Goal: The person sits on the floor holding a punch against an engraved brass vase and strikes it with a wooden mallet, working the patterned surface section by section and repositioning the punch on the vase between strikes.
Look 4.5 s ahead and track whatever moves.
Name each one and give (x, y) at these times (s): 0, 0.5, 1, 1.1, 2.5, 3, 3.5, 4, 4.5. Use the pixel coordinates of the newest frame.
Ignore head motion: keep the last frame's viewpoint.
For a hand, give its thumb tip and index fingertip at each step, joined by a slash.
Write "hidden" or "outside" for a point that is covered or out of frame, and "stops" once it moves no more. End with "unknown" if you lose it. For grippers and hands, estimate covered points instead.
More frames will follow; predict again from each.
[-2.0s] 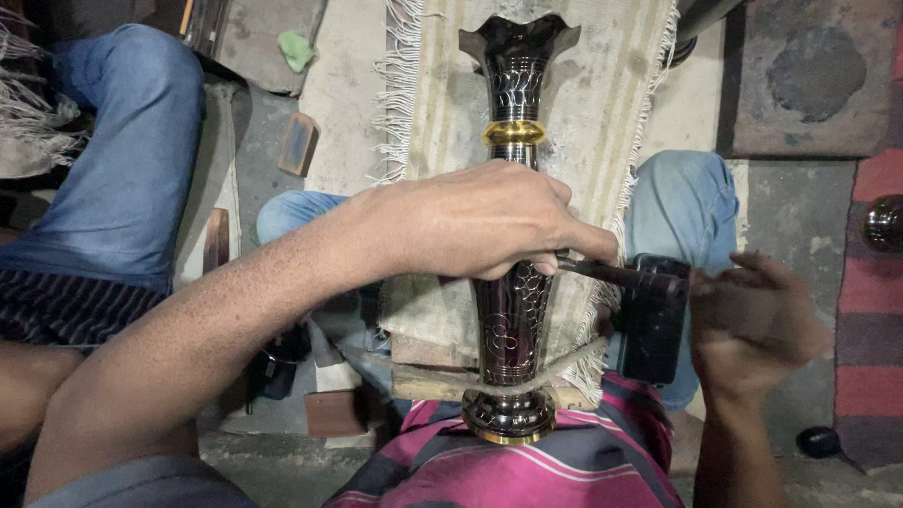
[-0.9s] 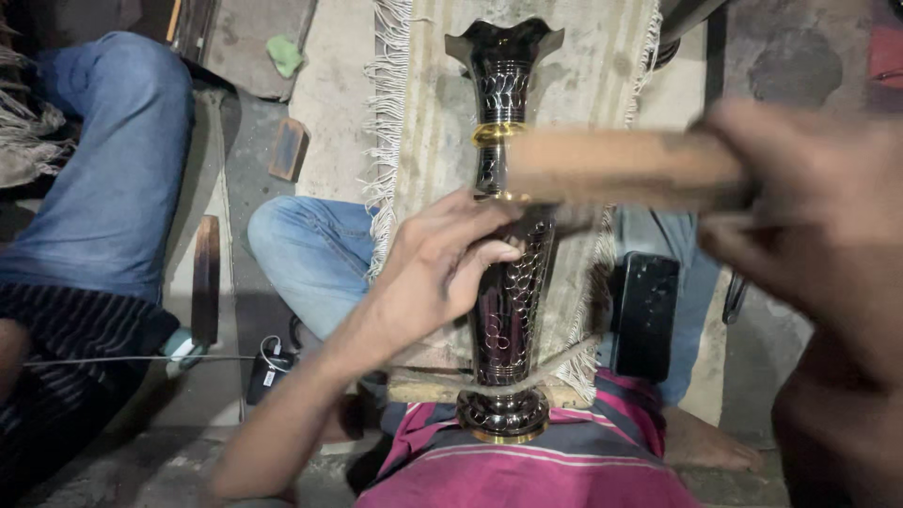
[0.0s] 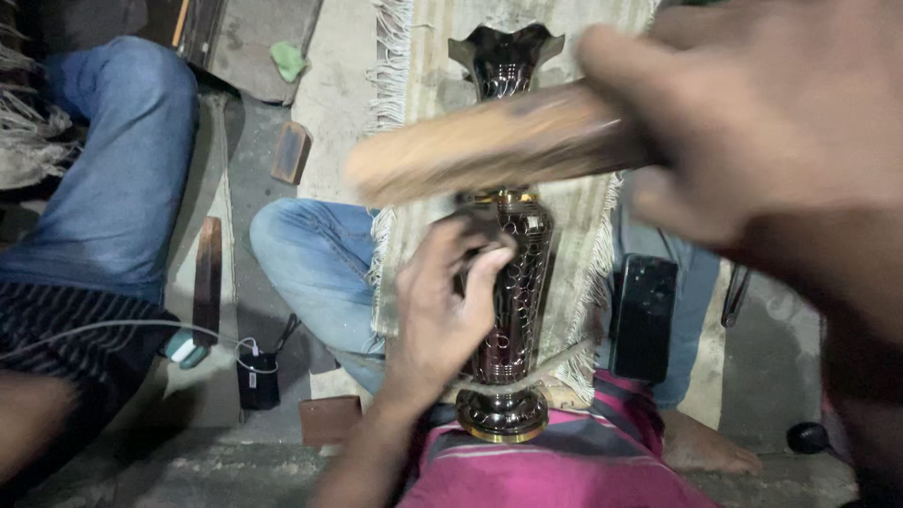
dark metal punch: (483, 230) (569, 227) (593, 273) (597, 280) (484, 227) (444, 250) (545, 222) (476, 200) (508, 209)
wooden mallet stick: (501, 141) (735, 195) (716, 289) (797, 307) (522, 141) (460, 185) (785, 95) (690, 311) hidden
black smartphone: (643, 317) (643, 317) (643, 317) (643, 317) (643, 317) (643, 317) (643, 317) (630, 327) (847, 383)
left hand: (500, 249)/(485, 223) (541, 262)/(564, 213) (506, 258)/(599, 246) (500, 264)/(590, 258) (482, 262)/(486, 248) (488, 263)/(466, 255) (511, 265)/(523, 221) (487, 250)/(484, 210) (505, 258)/(506, 213)
right hand: (650, 171)/(630, 92) (721, 247)/(725, 184) (694, 256)/(738, 247) (699, 263)/(748, 261) (651, 168)/(620, 110) (594, 156)/(560, 110) (719, 206)/(717, 130) (635, 337)/(688, 307) (770, 373)/(814, 364)

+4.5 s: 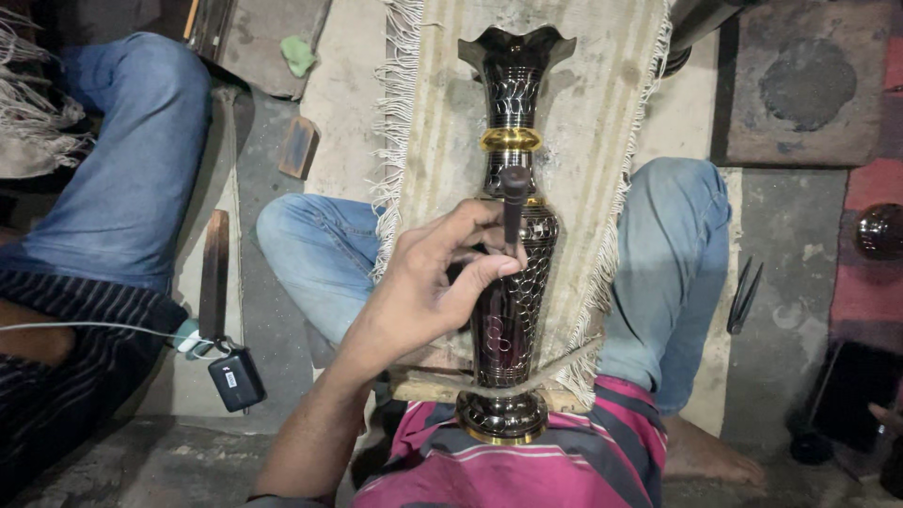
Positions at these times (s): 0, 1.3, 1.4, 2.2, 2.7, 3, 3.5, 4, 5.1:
dark metal punch: (514, 212) (583, 257) (586, 266) (536, 249) (466, 248) (443, 261) (536, 240) (567, 257) (471, 260)
wooden mallet stick: hidden (766, 259) (787, 278) (754, 139) (459, 181) (388, 211) (547, 150) (803, 164) (454, 191)
black smartphone: (854, 395) (786, 427) stops
left hand: (508, 261)/(511, 216) (534, 281)/(561, 245) (539, 283)/(576, 252) (499, 277)/(521, 240) (486, 274)/(483, 260) (484, 280)/(472, 269) (510, 274)/(514, 241) (521, 286)/(547, 246) (491, 284)/(485, 268)
right hand: (775, 383)/(821, 374) (722, 295)/(740, 241) (702, 272)/(746, 245) (685, 231)/(680, 167) (601, 183)/(572, 119) (542, 179)/(518, 141) (656, 182)/(627, 116) (679, 237)/(702, 225) (592, 202)/(576, 147)

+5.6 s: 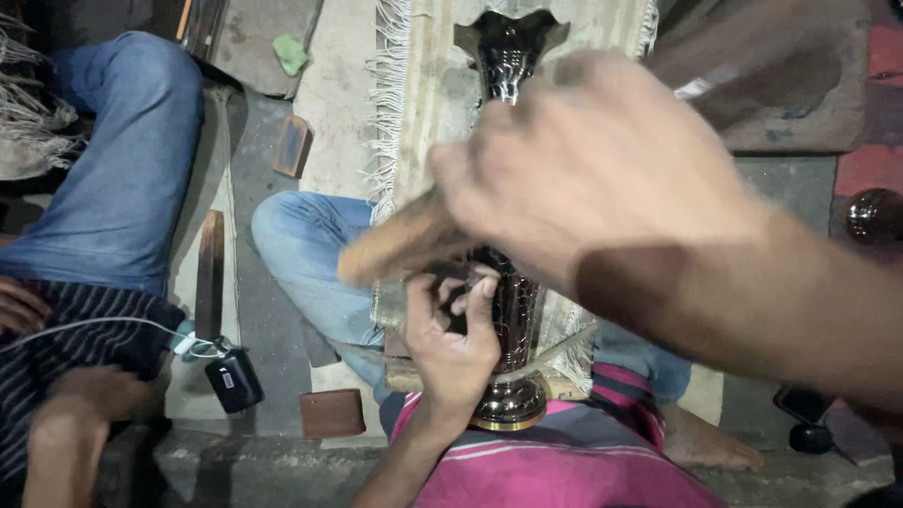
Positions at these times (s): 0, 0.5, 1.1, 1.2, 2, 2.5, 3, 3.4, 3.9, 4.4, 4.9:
dark metal punch: (451, 271) (513, 233) (560, 256) (569, 265) (527, 246) (553, 258) (536, 257) (485, 258) (506, 252) (528, 245) (562, 257)
wooden mallet stick: (409, 237) (728, 78) (796, 179) (682, 246) (704, 227) (718, 218) (734, 141) (465, 143) (403, 274) (571, 152) (749, 193)
left hand: (486, 279)/(462, 273) (507, 268)/(504, 229) (521, 285)/(546, 245) (524, 290)/(554, 257) (513, 281)/(516, 237) (524, 286)/(543, 248) (513, 286)/(523, 250) (489, 281)/(482, 261) (490, 295)/(469, 275) (512, 284)/(508, 245) (525, 293)/(546, 249)
right hand: (505, 177)/(475, 121) (619, 143)/(647, 82) (683, 225)/(731, 194) (691, 246)/(721, 219) (580, 262)/(608, 228) (702, 258)/(726, 225) (701, 260)/(693, 212) (639, 218)/(617, 155) (564, 221)/(536, 189) (677, 204)/(678, 144) (684, 245)/(701, 209)

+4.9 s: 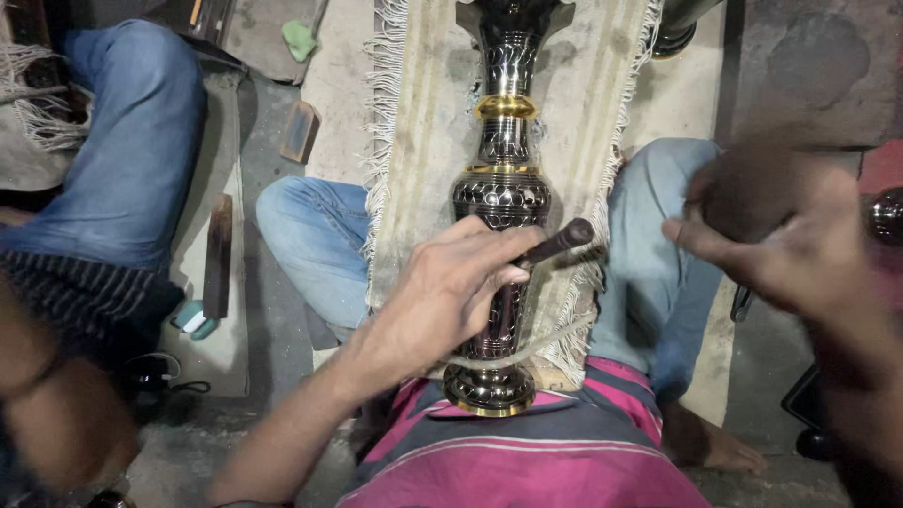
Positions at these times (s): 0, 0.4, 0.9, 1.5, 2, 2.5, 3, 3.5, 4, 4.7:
dark metal punch: (555, 244) (579, 276) (583, 281) (563, 252) (559, 262) (523, 252) (471, 273) (499, 258) (513, 253) (577, 275)
wooden mallet stick: (755, 183) (792, 273) (674, 276) (705, 220) (832, 205) (572, 199) (413, 232) (499, 196) (618, 202) (774, 272)
left hand: (517, 280)/(538, 236) (513, 285)/(566, 264) (521, 283)/(569, 261) (520, 281)/(549, 238) (516, 288)/(547, 248) (496, 279)/(507, 243) (479, 291)/(478, 274) (499, 279)/(497, 258) (495, 284)/(502, 246) (508, 299)/(561, 260)
right hand: (685, 237)/(704, 200) (678, 288)/(711, 280) (669, 309)/(695, 287) (707, 256)/(738, 245) (699, 256)/(715, 241) (664, 229)/(674, 171) (578, 241)/(564, 145) (642, 223)/(638, 158) (694, 234)/(681, 161) (680, 296)/(695, 268)

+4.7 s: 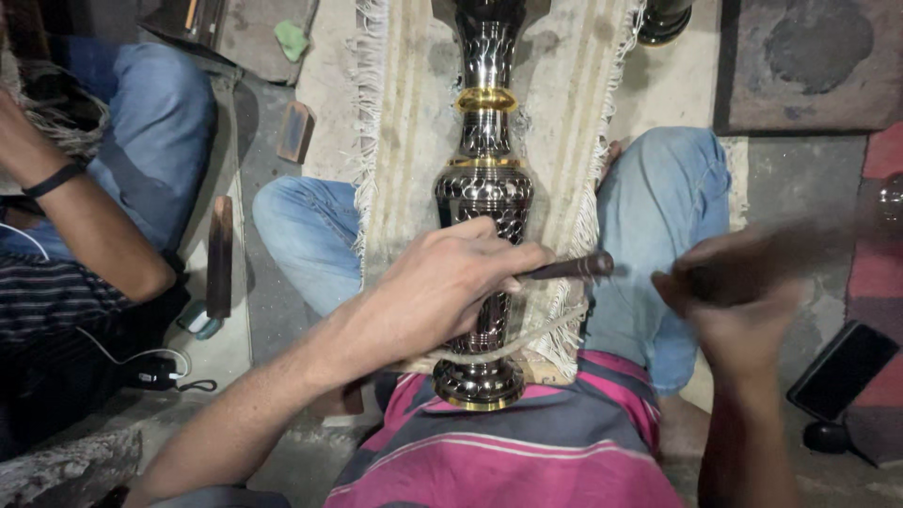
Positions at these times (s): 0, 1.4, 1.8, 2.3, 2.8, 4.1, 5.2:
dark metal punch: (564, 268) (547, 252) (549, 262) (510, 249) (461, 281) (538, 256) (569, 322)
wooden mallet stick: (769, 261) (797, 207) (769, 226) (589, 203) (425, 248) (782, 181) (664, 335)
left hand: (497, 294)/(547, 253) (510, 284)/(527, 242) (506, 290)/(533, 251) (475, 279)/(494, 237) (466, 292)/(462, 277) (505, 291)/(518, 251) (479, 304)/(557, 299)
right hand: (675, 288)/(689, 259) (677, 240)/(706, 218) (670, 255)/(692, 227) (633, 234)/(646, 178) (585, 252)/(563, 167) (657, 237)/(676, 208) (636, 314)/(668, 311)

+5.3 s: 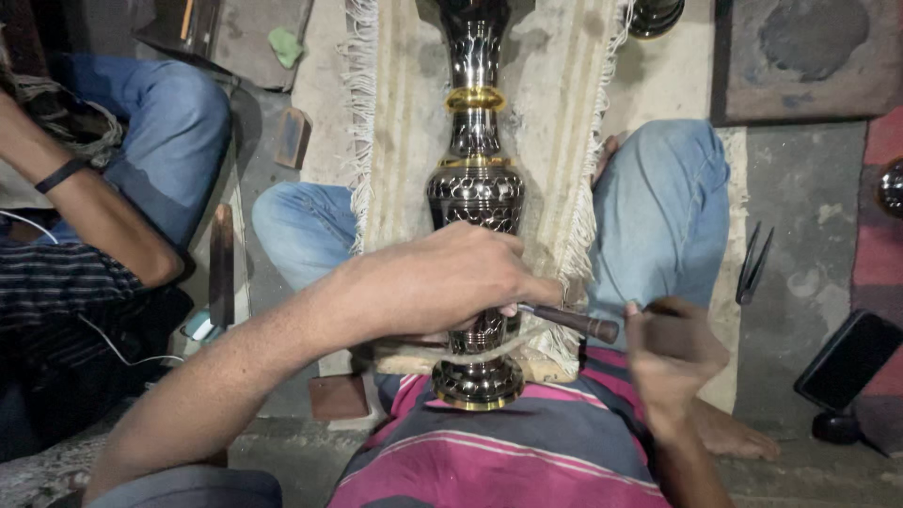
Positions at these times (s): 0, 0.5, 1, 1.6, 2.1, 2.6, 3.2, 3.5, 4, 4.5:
dark metal punch: (567, 319) (549, 263) (558, 266) (553, 274) (507, 264) (520, 262) (536, 259) (533, 269) (568, 290) (571, 320)
wooden mallet stick: (670, 334) (725, 268) (744, 256) (738, 252) (572, 210) (406, 270) (744, 147) (620, 237) (760, 282) (672, 325)
left hand: (491, 301)/(556, 296) (499, 296)/(529, 253) (496, 292)/(544, 258) (474, 302)/(535, 262) (474, 296)/(489, 258) (464, 310)/(455, 290) (503, 298)/(519, 249) (487, 304)/(521, 257) (499, 309)/(554, 280) (504, 308)/(557, 304)
right hand: (633, 310)/(660, 301) (646, 286)/(670, 273) (673, 286)/(695, 262) (658, 275)/(673, 252) (644, 252)/(635, 193) (587, 263)/(559, 189) (647, 218)/(683, 180) (644, 254)/(662, 220) (640, 297)/(669, 285) (644, 309)/(677, 307)

